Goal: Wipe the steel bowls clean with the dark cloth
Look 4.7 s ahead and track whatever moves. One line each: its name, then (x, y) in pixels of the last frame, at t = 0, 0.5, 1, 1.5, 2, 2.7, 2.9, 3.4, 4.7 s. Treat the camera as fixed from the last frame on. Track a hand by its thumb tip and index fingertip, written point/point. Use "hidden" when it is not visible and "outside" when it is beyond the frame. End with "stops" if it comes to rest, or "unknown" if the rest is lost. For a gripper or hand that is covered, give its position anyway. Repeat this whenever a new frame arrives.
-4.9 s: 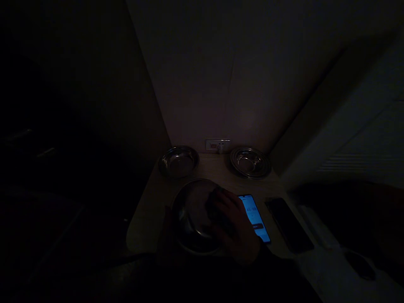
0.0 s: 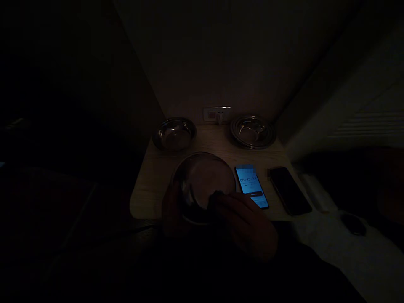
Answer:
dark cloth: (217, 206) (212, 204) (209, 203) (206, 201) (203, 202) (208, 205) (205, 206) (207, 199) (203, 203)
right hand: (226, 217)/(213, 207) (219, 210)/(208, 201) (214, 209)/(205, 200) (208, 203)/(198, 196) (205, 204)/(197, 196) (206, 204)/(198, 197) (208, 208)/(199, 201) (212, 206)/(203, 198) (207, 196)/(197, 189)

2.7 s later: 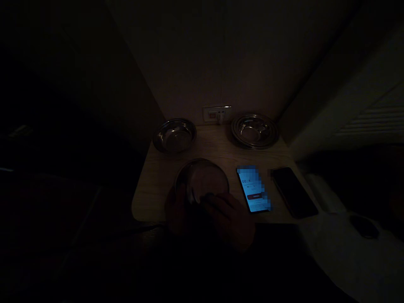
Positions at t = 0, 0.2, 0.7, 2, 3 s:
dark cloth: (207, 207) (205, 208) (206, 202) (202, 205) (203, 197)
left hand: (181, 182)/(187, 182) (182, 184)/(186, 184) (181, 183)/(184, 182) (184, 185)/(185, 183) (186, 190)/(185, 185)
right hand: (205, 207)/(197, 199) (207, 211)/(198, 204) (211, 208)/(202, 200) (206, 199)/(196, 191) (205, 194)/(196, 187)

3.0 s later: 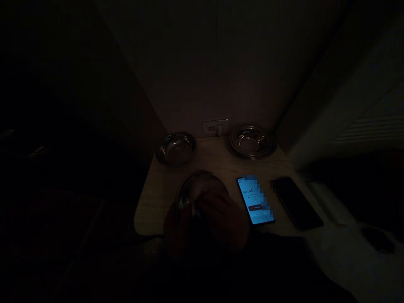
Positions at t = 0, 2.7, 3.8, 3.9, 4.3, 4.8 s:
steel bowl: (202, 202) hidden (194, 208) (196, 209) (193, 206) (195, 204)
dark cloth: (203, 210) (207, 223) (193, 212) (192, 219) (193, 206) (197, 204)
right hand: (205, 207)/(196, 200) (210, 230)/(200, 222) (195, 213)/(187, 206) (195, 215)/(187, 208) (194, 211)/(187, 204) (197, 206)/(189, 200)

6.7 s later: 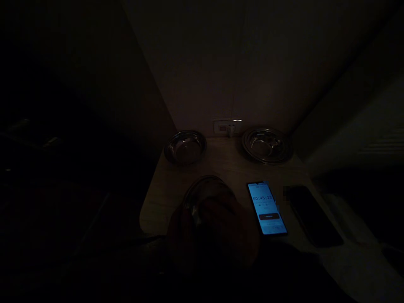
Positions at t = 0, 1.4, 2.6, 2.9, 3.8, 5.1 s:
dark cloth: (206, 216) (234, 212) (225, 199) (244, 210) (226, 221) (213, 215)
left hand: (188, 210)/(188, 205) (189, 215)/(184, 209) (183, 214)/(184, 208) (184, 216)/(182, 206) (186, 202)/(192, 202) (189, 205)/(190, 198)
right hand: (213, 207)/(202, 200) (238, 214)/(227, 202) (230, 194)/(217, 185) (243, 197)/(235, 187) (235, 225)/(226, 213) (212, 218)/(206, 211)

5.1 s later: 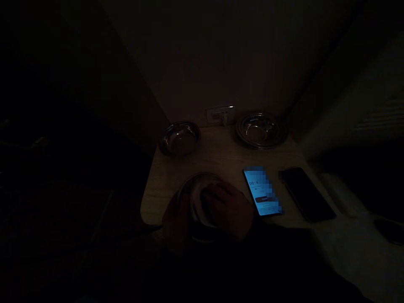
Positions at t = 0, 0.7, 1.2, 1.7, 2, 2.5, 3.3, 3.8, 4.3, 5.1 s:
dark cloth: (208, 204) (209, 199) (207, 202) (205, 207) (203, 211) (205, 204) (212, 199) (212, 200) (206, 197) (211, 199)
left hand: (185, 196)/(187, 190) (185, 195)/(184, 190) (186, 197)/(182, 193) (186, 197)/(182, 191) (185, 199)/(180, 194) (186, 199)/(181, 193) stops
right hand: (207, 207)/(201, 201) (208, 205)/(201, 198) (208, 202)/(201, 195) (207, 200)/(200, 195) (203, 202)/(196, 197) (205, 200)/(196, 195) (211, 197)/(203, 192) (211, 199)/(202, 193) (203, 197)/(196, 192) (210, 191)/(202, 187)

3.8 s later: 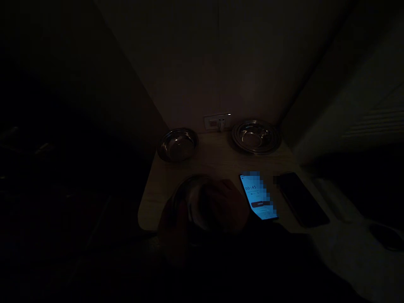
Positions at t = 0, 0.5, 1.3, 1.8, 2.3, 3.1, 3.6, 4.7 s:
dark cloth: (208, 205) (202, 202) (207, 204) (234, 214) (238, 212) (224, 214) (244, 208) (218, 206)
left hand: (180, 202)/(176, 198) (181, 201)/(178, 196) (181, 201)/(179, 197) (178, 199)/(178, 195) (180, 200)/(183, 196) (186, 210)/(184, 197) (180, 201)/(185, 196) (179, 200)/(182, 198)
right hand: (207, 204)/(199, 199) (199, 203)/(192, 198) (206, 197)/(198, 192) (232, 186)/(226, 185) (232, 192)/(228, 189) (224, 218)/(219, 199) (237, 193)/(242, 198) (217, 217)/(210, 206)

